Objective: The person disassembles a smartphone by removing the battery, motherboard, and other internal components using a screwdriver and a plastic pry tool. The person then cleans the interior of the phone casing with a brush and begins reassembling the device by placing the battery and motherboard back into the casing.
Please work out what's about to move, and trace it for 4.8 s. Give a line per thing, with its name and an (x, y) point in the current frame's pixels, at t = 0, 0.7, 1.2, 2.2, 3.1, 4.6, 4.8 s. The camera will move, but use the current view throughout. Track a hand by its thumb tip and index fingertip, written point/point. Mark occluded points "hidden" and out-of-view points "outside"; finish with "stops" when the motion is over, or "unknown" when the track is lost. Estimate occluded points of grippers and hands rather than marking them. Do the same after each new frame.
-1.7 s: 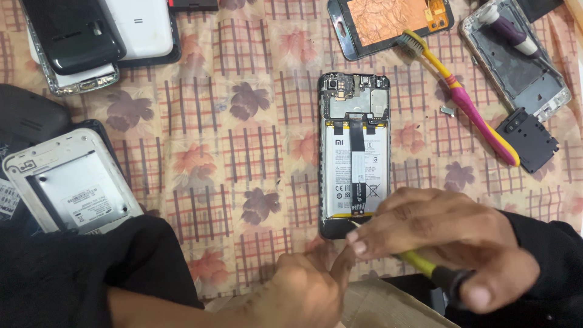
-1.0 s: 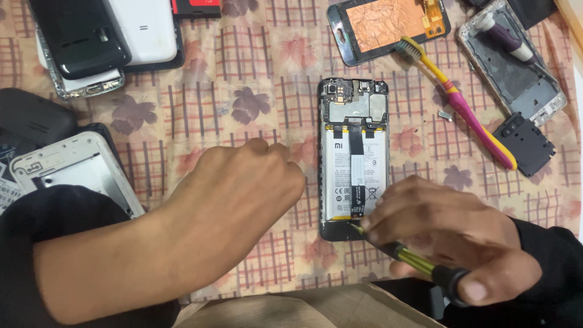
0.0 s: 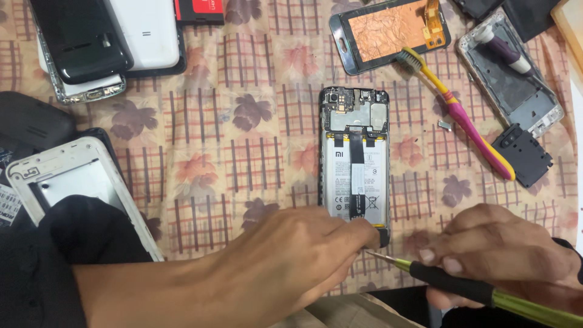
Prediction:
green and black screwdriver: (483, 292) (482, 308) (475, 311) (458, 309) (469, 301) (464, 289) (446, 271)
left hand: (348, 264)/(360, 245) (349, 256)/(358, 231) (356, 260)/(359, 237) (351, 252)/(364, 236) (353, 250)/(366, 223) (355, 225)/(375, 210) (347, 214)/(363, 204)
right hand: (431, 289)/(468, 273) (430, 298)/(462, 277) (438, 313)/(466, 288) (459, 303)/(470, 294) (454, 297)/(467, 289) (445, 290)/(448, 273) (424, 266)/(420, 254)

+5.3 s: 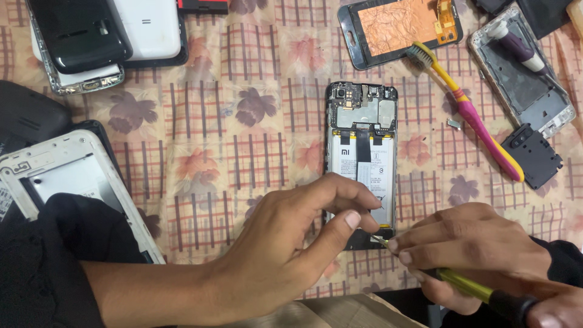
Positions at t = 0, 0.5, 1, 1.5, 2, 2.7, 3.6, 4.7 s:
green and black screwdriver: (446, 275) (477, 300) (471, 303) (458, 307) (446, 308) (453, 292) (437, 281) (432, 283)
left hand: (355, 217)/(368, 206) (355, 268)/(362, 255) (356, 263)/(363, 257) (357, 265)/(365, 262) (360, 277)/(378, 271) (357, 221)/(371, 224) (231, 244)/(238, 223) (336, 240)/(323, 243)
right hand: (423, 269)/(419, 255) (465, 292)/(452, 275) (439, 297)/(465, 287) (453, 310)/(476, 303) (463, 312)/(477, 316) (421, 288)/(438, 290) (422, 291)/(406, 262) (430, 283)/(410, 266)

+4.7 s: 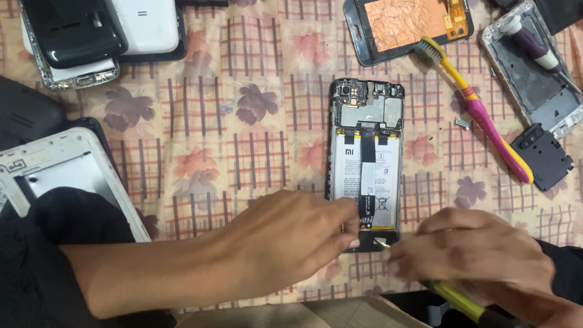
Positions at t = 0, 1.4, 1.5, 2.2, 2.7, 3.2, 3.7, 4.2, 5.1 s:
green and black screwdriver: (437, 286) (466, 300) (463, 299) (460, 301) (455, 301) (440, 305) (431, 306) (425, 303) (421, 307)
left hand: (340, 241)/(327, 243) (359, 248)/(355, 250) (360, 248)/(356, 253) (353, 254)/(355, 259) (358, 222)/(351, 230) (365, 221)/(358, 224) (360, 222)/(355, 228) (361, 219)/(354, 229) (361, 218)/(356, 224)
right hand: (435, 286)/(415, 268) (448, 284)/(452, 276) (444, 285)/(449, 276) (450, 301)/(469, 296) (443, 300)/(445, 292) (457, 305)/(428, 291) (427, 308)/(412, 288) (414, 315)/(411, 295) (419, 305)/(412, 296)

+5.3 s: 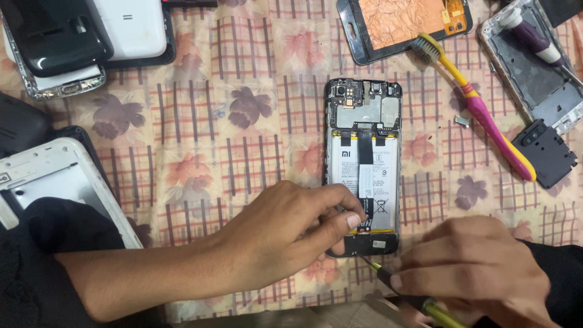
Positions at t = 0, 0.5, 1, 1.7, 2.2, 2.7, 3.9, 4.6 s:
green and black screwdriver: (422, 303) (423, 305) (425, 301) (425, 298) (425, 297) (422, 307) (444, 279) (440, 293)
right hand: (431, 292)/(422, 273) (404, 303)/(385, 286) (412, 291)/(413, 272) (408, 304)/(388, 286) (407, 292)/(397, 267) (414, 297)/(386, 283) (426, 281)/(418, 254) (420, 298)/(435, 276)

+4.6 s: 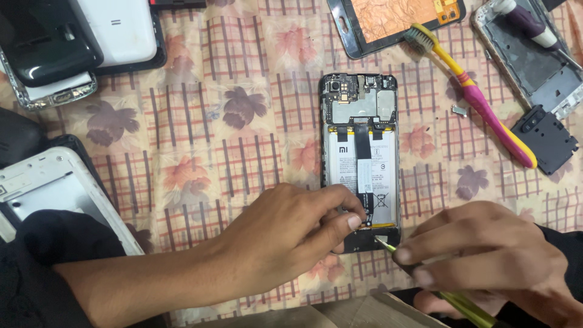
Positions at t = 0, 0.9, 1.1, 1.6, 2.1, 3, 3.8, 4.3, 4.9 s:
green and black screwdriver: (437, 289) (448, 288) (438, 280) (442, 281) (449, 285) (450, 284) (451, 279) (450, 285) (444, 295)
right hand: (418, 294)/(432, 272) (448, 311)/(463, 298) (457, 310)/(483, 304) (505, 314)/(486, 302) (464, 298)/(474, 287) (432, 293)/(446, 277) (431, 269)/(453, 262) (427, 271)/(445, 264) (423, 288)/(445, 284)

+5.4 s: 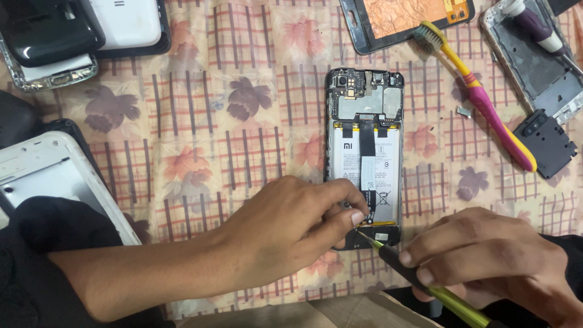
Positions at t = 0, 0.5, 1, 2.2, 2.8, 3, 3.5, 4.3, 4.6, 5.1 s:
green and black screwdriver: (431, 289) (447, 284) (436, 289) (437, 290) (442, 292) (449, 288) (439, 291) (444, 285) (440, 287) (444, 292)
right hand: (445, 286)/(435, 274) (428, 292)/(455, 273) (442, 291)/(468, 278) (420, 292)/(450, 275) (454, 300)/(472, 280) (440, 294)/(453, 275) (453, 290)/(454, 276) (430, 300)/(428, 280) (416, 293)/(398, 272) (447, 299)/(429, 281)

